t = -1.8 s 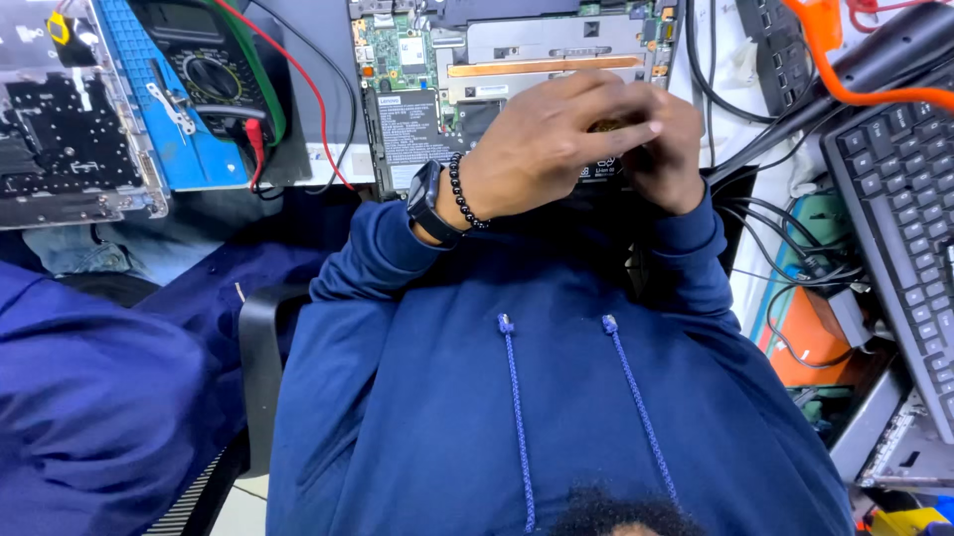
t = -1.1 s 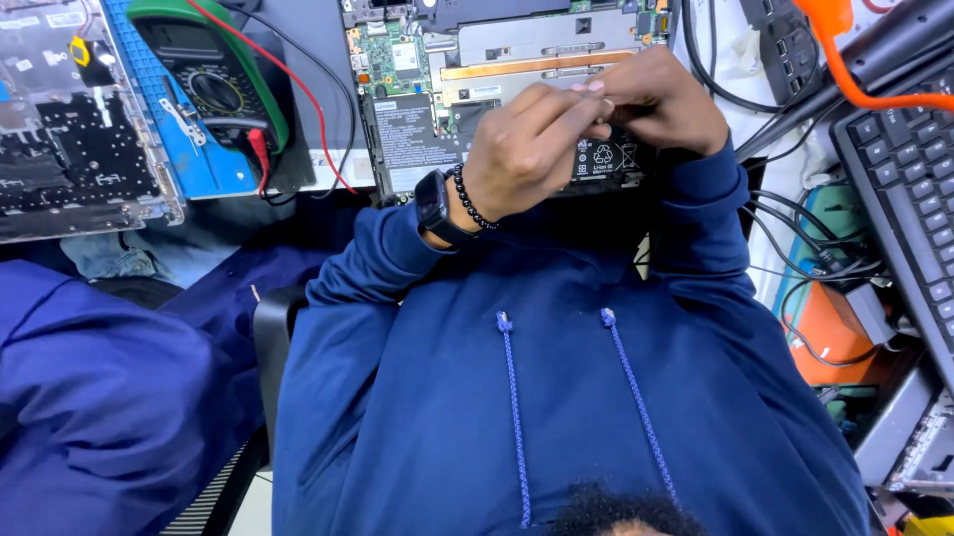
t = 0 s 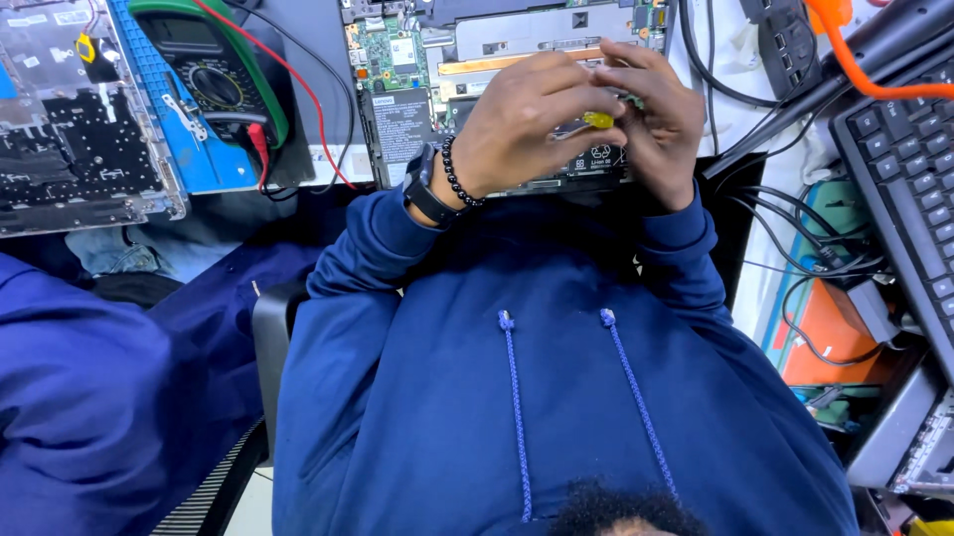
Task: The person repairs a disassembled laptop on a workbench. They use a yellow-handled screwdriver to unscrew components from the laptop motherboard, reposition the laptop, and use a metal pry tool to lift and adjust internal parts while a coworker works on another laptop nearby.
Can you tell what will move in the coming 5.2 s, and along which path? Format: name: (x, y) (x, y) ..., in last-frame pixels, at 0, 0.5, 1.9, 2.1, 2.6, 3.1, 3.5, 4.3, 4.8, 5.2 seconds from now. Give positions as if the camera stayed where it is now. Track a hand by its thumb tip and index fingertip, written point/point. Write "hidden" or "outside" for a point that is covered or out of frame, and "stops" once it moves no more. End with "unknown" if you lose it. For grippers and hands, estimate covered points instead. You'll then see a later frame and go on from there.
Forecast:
yellow-handled screwdriver: (599, 119) (603, 123) (608, 127) (608, 108) (632, 102) (657, 96) (686, 93) (663, 102) (650, 98) (609, 95)
left hand: (626, 140)/(618, 108) (629, 147)/(633, 114) (652, 145)/(635, 124) (589, 112)/(640, 122) (616, 103)/(642, 103) (601, 149)/(605, 115) (587, 135)/(587, 122) (628, 138)/(626, 125) (546, 128)/(538, 106) (501, 141)/(488, 107)
right hand: (612, 96)/(598, 72) (615, 114)/(612, 119) (618, 152)/(608, 98) (624, 101)/(626, 80) (618, 126)/(635, 86) (664, 105)/(672, 75) (683, 101)/(702, 75) (656, 114)/(673, 90) (657, 103)/(666, 68) (613, 95)/(634, 69)

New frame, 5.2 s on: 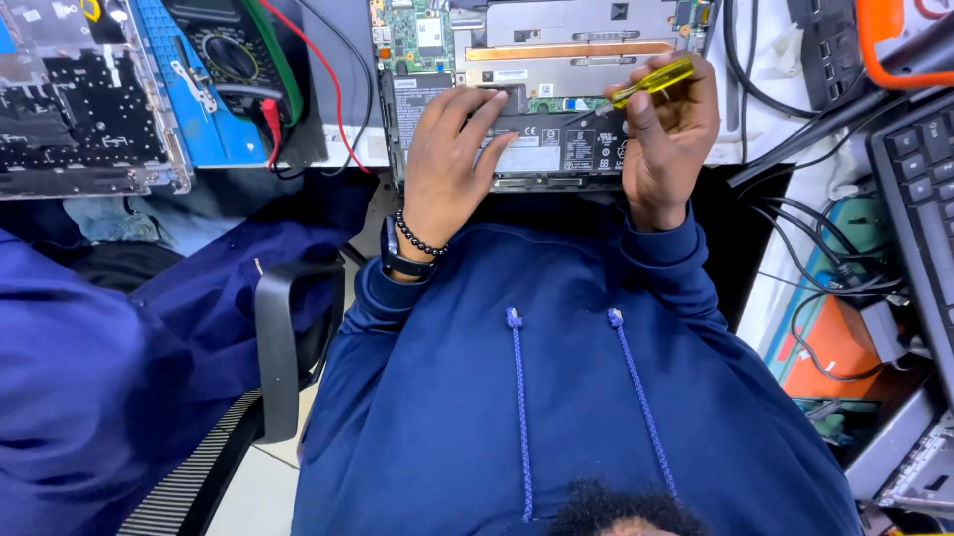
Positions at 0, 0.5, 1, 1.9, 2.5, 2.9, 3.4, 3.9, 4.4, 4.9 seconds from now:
yellow-handled screwdriver: (634, 91) (583, 97) (587, 100) (570, 111) (559, 118) (564, 118) (562, 116) (555, 120) (548, 124) (543, 113)
left hand: (515, 131)/(504, 95) (526, 128)/(515, 96) (525, 127)/(515, 94) (548, 92)/(587, 115) (523, 93)/(573, 100) (572, 108)/(575, 103) (582, 136)/(576, 109) (577, 138)/(599, 107) (561, 109)/(549, 108) (571, 131)/(555, 104)
right hand: (637, 91)/(662, 65) (581, 96)/(597, 75) (585, 92)/(589, 84) (570, 92)/(559, 124) (551, 135)/(563, 87) (558, 135)/(540, 98) (554, 119)/(536, 87) (565, 90)/(547, 85) (555, 137)/(560, 96) (542, 127)/(560, 75)

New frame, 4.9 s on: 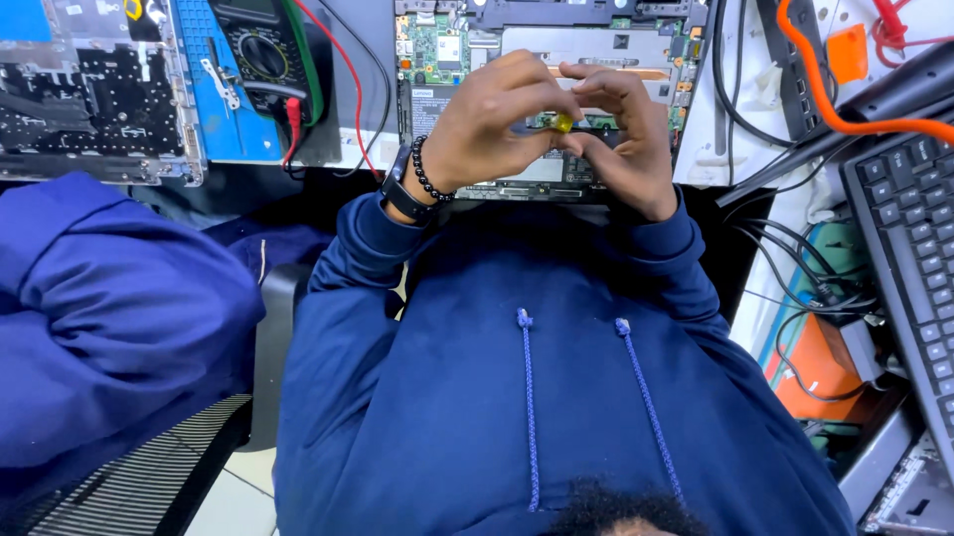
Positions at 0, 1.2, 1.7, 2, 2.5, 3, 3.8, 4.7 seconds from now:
yellow-handled screwdriver: (562, 124) (562, 124) (582, 109) (619, 103) (662, 93) (650, 99) (654, 93) (562, 101)
left hand: (587, 142)/(573, 115) (575, 123)/(585, 122) (586, 129)/(591, 80) (570, 156)/(572, 112) (576, 131)/(578, 120) (610, 127)/(617, 113) (622, 120)/(620, 105) (480, 137)/(470, 125)
right hand: (561, 136)/(579, 90) (576, 118)/(579, 71) (582, 105)/(598, 81) (622, 102)/(636, 79) (673, 97)/(682, 75) (655, 103)/(663, 79) (654, 101)/(659, 78) (558, 101)/(565, 85)

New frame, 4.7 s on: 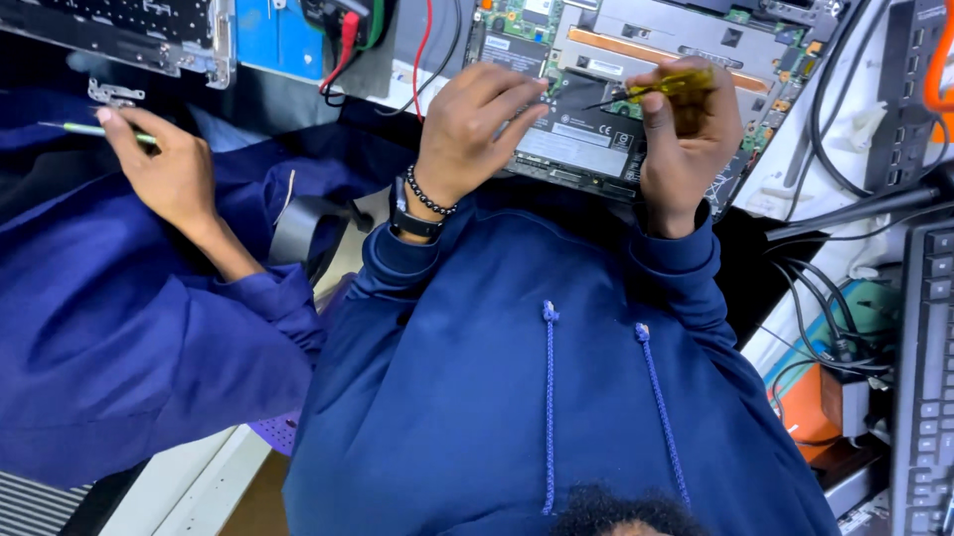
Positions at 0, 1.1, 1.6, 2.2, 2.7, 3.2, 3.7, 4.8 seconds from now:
yellow-handled screwdriver: (656, 89) (578, 92) (585, 102) (597, 96) (600, 101) (597, 94) (574, 84) (569, 88)
left hand: (549, 105)/(542, 89) (537, 79)/(548, 46) (568, 77)/(588, 98) (596, 92)/(617, 78) (594, 94)/(624, 90) (610, 102)/(604, 84) (590, 96)/(576, 81) (626, 131)/(568, 74)
right hand: (653, 88)/(664, 71) (581, 78)/(563, 83) (597, 88)/(584, 104) (587, 106)/(588, 104) (601, 88)/(596, 113) (579, 83)/(571, 97) (566, 106)/(562, 41) (553, 75)/(584, 34)

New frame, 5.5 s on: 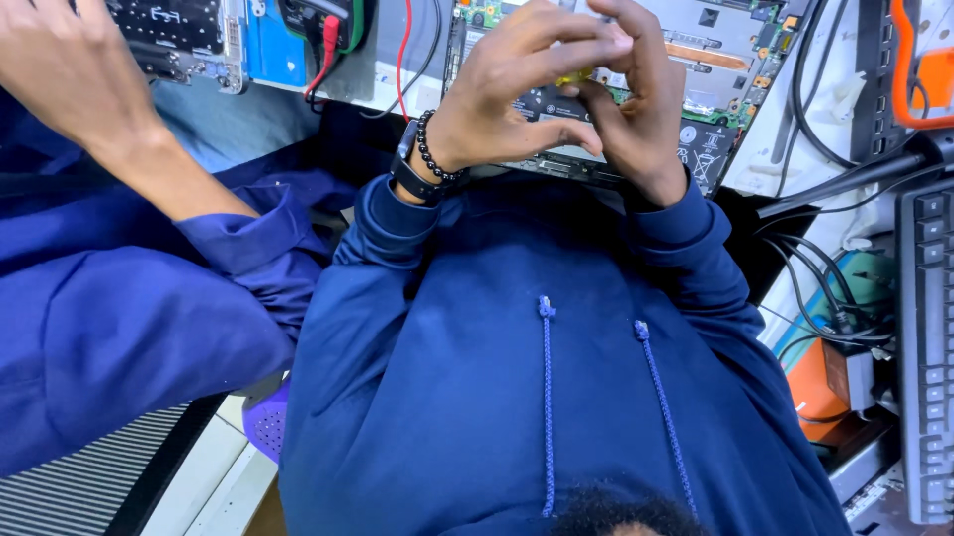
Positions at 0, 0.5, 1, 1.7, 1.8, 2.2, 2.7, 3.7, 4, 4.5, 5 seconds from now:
yellow-handled screwdriver: (571, 76) (569, 87) (612, 71) (670, 65) (669, 62) (674, 67) (636, 57) (557, 18) (566, 21) outside outside
left hand: (604, 154)/(622, 49) (595, 83)/(618, 56) (616, 106)/(614, 15) (583, 89)/(579, 72) (610, 100)/(605, 84) (625, 105)/(630, 76) (478, 56)/(479, 41) (462, 68)/(464, 48) (462, 73)/(478, 59) (477, 79)/(479, 68) (477, 92)/(461, 48)
right hand: (585, 72)/(598, 6) (553, 72)/(599, 7) (587, 73)/(634, 8) (661, 73)/(696, 25) (649, 77)/(687, 29) (653, 83)/(683, 35) (629, 60)/(644, 34) (551, 14)/outside (565, 20)/outside outside (486, 1)/outside

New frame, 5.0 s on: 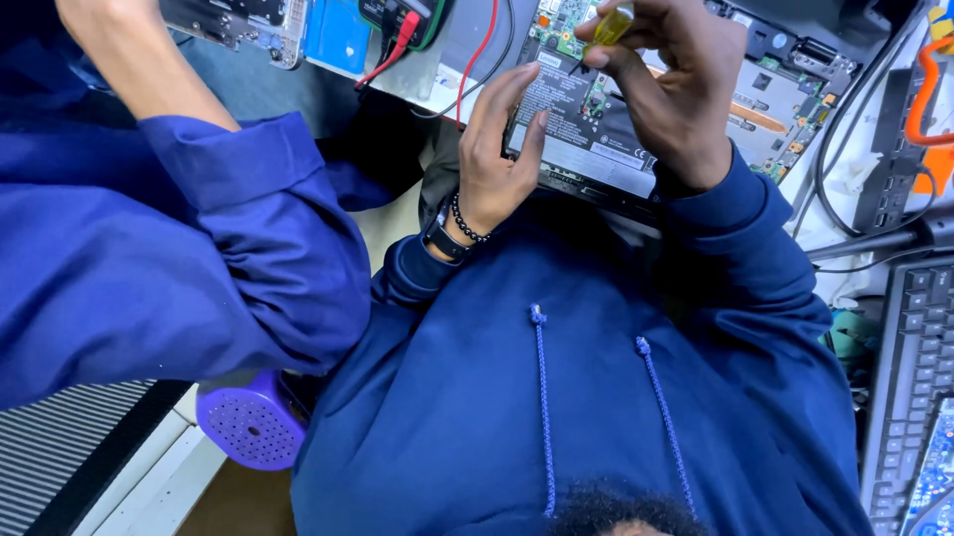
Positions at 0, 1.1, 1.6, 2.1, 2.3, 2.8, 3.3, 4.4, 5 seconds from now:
yellow-handled screwdriver: (604, 36) (588, 13) (585, 24) (603, 11) (599, 11) (590, 13) (580, 14) stops
left hand: (542, 115)/(534, 71) (530, 102)/(536, 81) (532, 102)/(539, 82) (595, 31)/outside (551, 17)/outside (589, 27)/outside (608, 19)/(592, 3) (625, 42)/outside (640, 43)/(590, 1)
right hand: (581, 35)/(606, 13) (600, 10)/(586, 3) (600, 14)/(570, 27) (611, 7)/(615, 33) (601, 4)/(615, 47) (604, 7)/(576, 14) (589, 2)/(577, 2) (574, 3)/outside (578, 14)/outside

